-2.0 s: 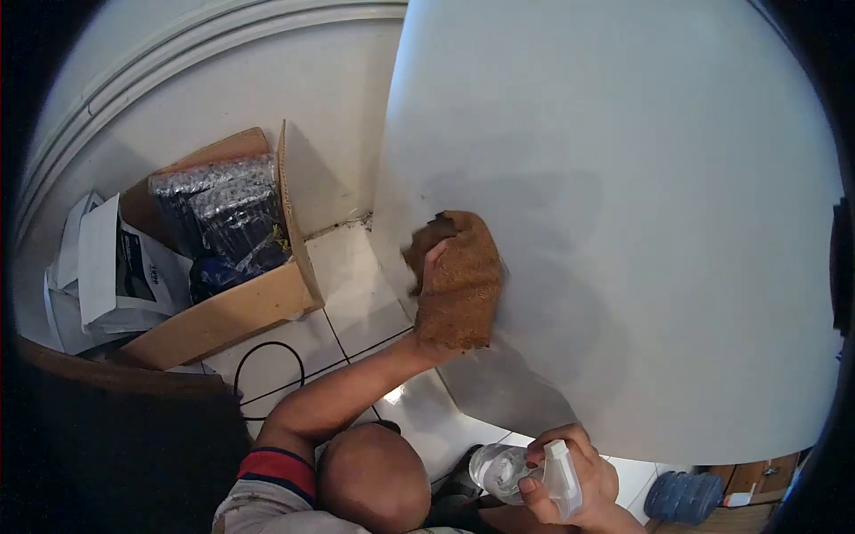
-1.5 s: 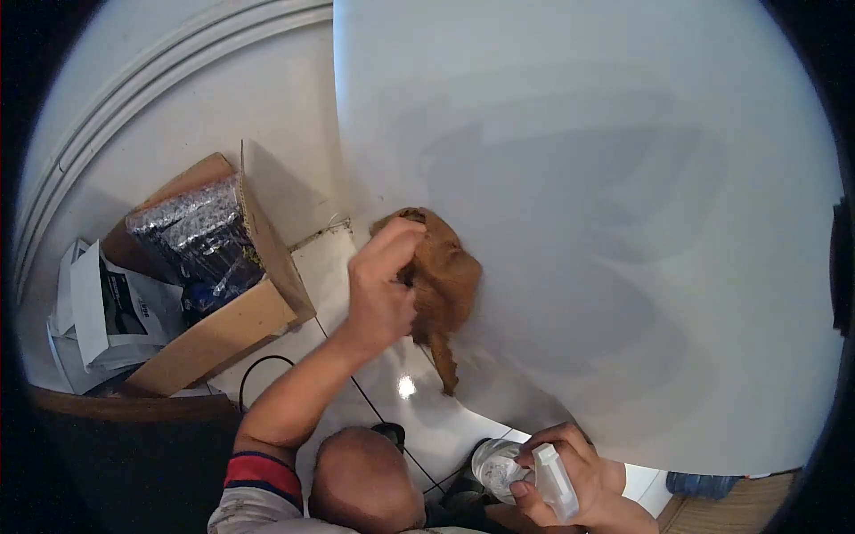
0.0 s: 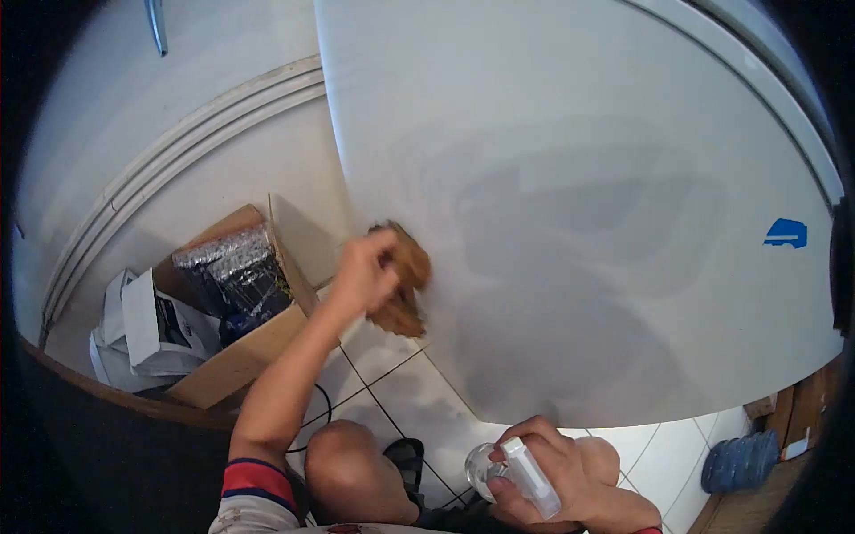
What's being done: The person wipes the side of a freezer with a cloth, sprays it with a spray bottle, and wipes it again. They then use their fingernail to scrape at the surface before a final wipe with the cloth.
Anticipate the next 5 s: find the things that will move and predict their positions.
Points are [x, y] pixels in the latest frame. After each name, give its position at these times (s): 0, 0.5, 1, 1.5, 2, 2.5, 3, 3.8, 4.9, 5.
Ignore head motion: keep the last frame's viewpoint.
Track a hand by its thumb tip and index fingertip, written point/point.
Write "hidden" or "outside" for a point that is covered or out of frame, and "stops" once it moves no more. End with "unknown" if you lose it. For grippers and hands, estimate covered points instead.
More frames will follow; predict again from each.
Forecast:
brown cloth: [405, 280] [433, 286] [424, 259] [441, 277] [441, 296] [430, 289] [352, 266] [383, 242] [427, 291] [436, 297]
clear spray bottle: [505, 474] [503, 461] [490, 456] [489, 451] [492, 444] [470, 449] [432, 418] [382, 330] [526, 461] [524, 458]
left hand: [390, 257]/[394, 246] [415, 279]/[418, 269] [408, 233]/[411, 226] [422, 265]/[424, 258] [425, 278]/[421, 269] [403, 269]/[401, 258] [385, 245]/[376, 245] [411, 251]/[396, 225] [421, 278]/[414, 261] [426, 283]/[419, 266]
right hand: [489, 485]/[495, 455] [486, 473]/[493, 442] [485, 465]/[497, 440] [493, 460]/[506, 436] [492, 455]/[517, 433] [468, 450]/[498, 428] [444, 403]/[467, 380] [380, 294]/[385, 285] [524, 473]/[531, 449] [520, 470]/[529, 442]

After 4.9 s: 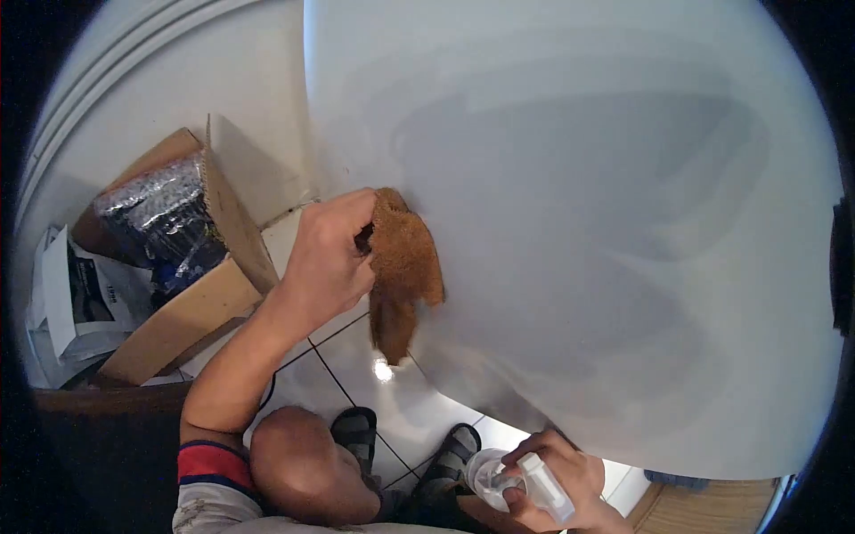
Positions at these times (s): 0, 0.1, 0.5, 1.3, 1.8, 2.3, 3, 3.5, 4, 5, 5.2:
brown cloth: [402, 264] [413, 276] [414, 263] [418, 278] [408, 274] [369, 216] [371, 213] [407, 278] [338, 190] [346, 205] [348, 209]
clear spray bottle: [512, 482] [512, 482] [525, 491] [523, 488] [516, 497] [514, 495] [498, 485] [488, 479] [478, 476] [469, 480] [471, 480]
left hand: [395, 246]/[387, 221] [401, 254]/[395, 230] [406, 252]/[395, 240] [400, 251]/[395, 246] [380, 247]/[391, 233] [375, 208]/[368, 196] [378, 193]/[362, 189] [410, 249]/[395, 239] [349, 198]/[340, 187] [357, 205]/[345, 188] [359, 212]/[349, 195]
right hand: [509, 495]/[518, 470] [507, 495]/[518, 464] [518, 504]/[527, 467] [507, 498]/[519, 466] [507, 503]/[512, 478] [507, 503]/[524, 466] [511, 491]/[516, 475] [500, 488]/[511, 475] [482, 505]/[507, 471] [474, 494]/[506, 460] [480, 490]/[506, 462]

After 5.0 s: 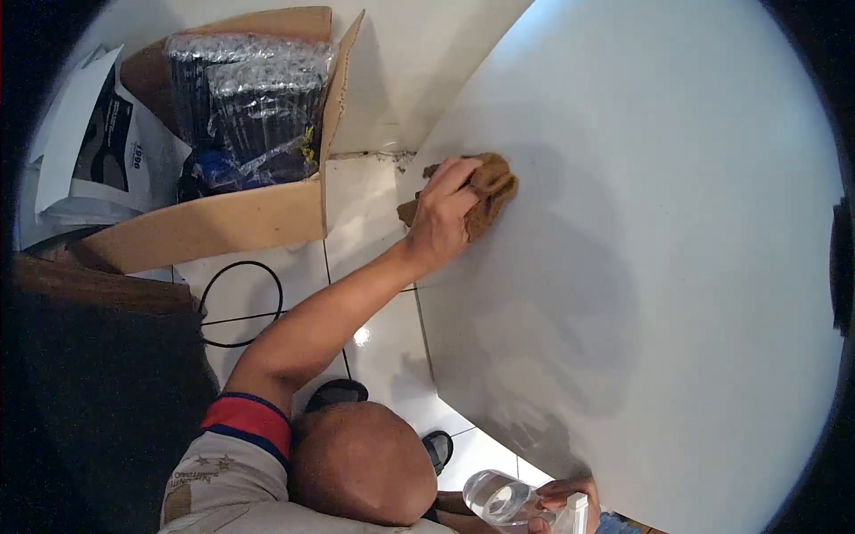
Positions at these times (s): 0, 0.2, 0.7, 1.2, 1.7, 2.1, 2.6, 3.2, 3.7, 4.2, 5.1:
brown cloth: [486, 190] [486, 194] [475, 162] [483, 134] [478, 143] [467, 146] [475, 148] [473, 147] [519, 157] [580, 414] hidden
clear spray bottle: [516, 505] [516, 504] [543, 510] [535, 520] [532, 518] [527, 514] [525, 513] [527, 515] outside outside outside
left hand: [496, 195]/[496, 173] [496, 204]/[496, 182] [463, 137]/[466, 103] [484, 133]/[489, 107] [478, 136]/[484, 124] [464, 127]/[482, 120] [493, 141]/[493, 129] [486, 132]/[491, 127] [560, 84]/[559, 95] unknown
right hand: [526, 519]/[549, 492] [530, 517]/[548, 493] [541, 519]/[557, 499] [543, 533]/[563, 511] [545, 528]/[567, 500] [537, 529]/[560, 501] [538, 527]/[561, 500] outside/[561, 499] outside unknown

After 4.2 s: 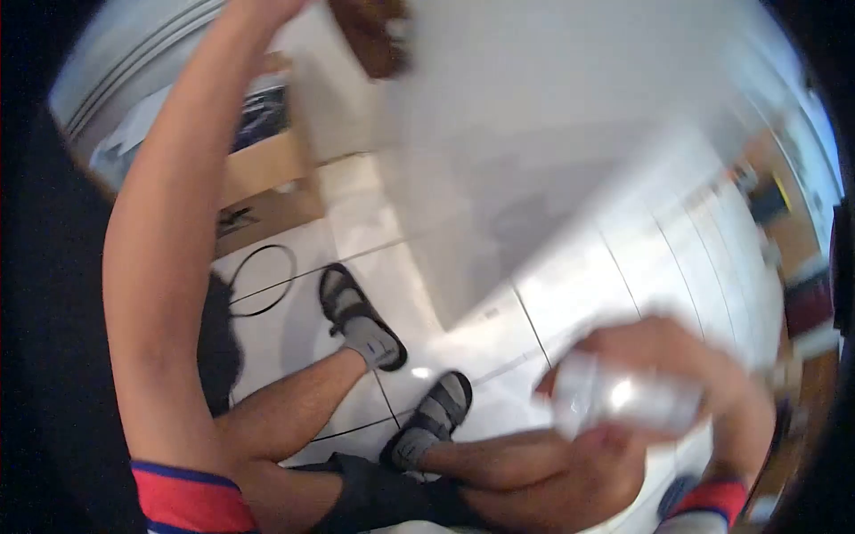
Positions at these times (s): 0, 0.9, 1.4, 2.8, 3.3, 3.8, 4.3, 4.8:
brown cloth: [302, 37] hidden [146, 59] [340, 237] [362, 232] [364, 261] stops
clear spray bottle: [578, 315] [792, 389] [736, 497] [367, 152] [374, 274] [446, 361] [458, 356] [454, 352]

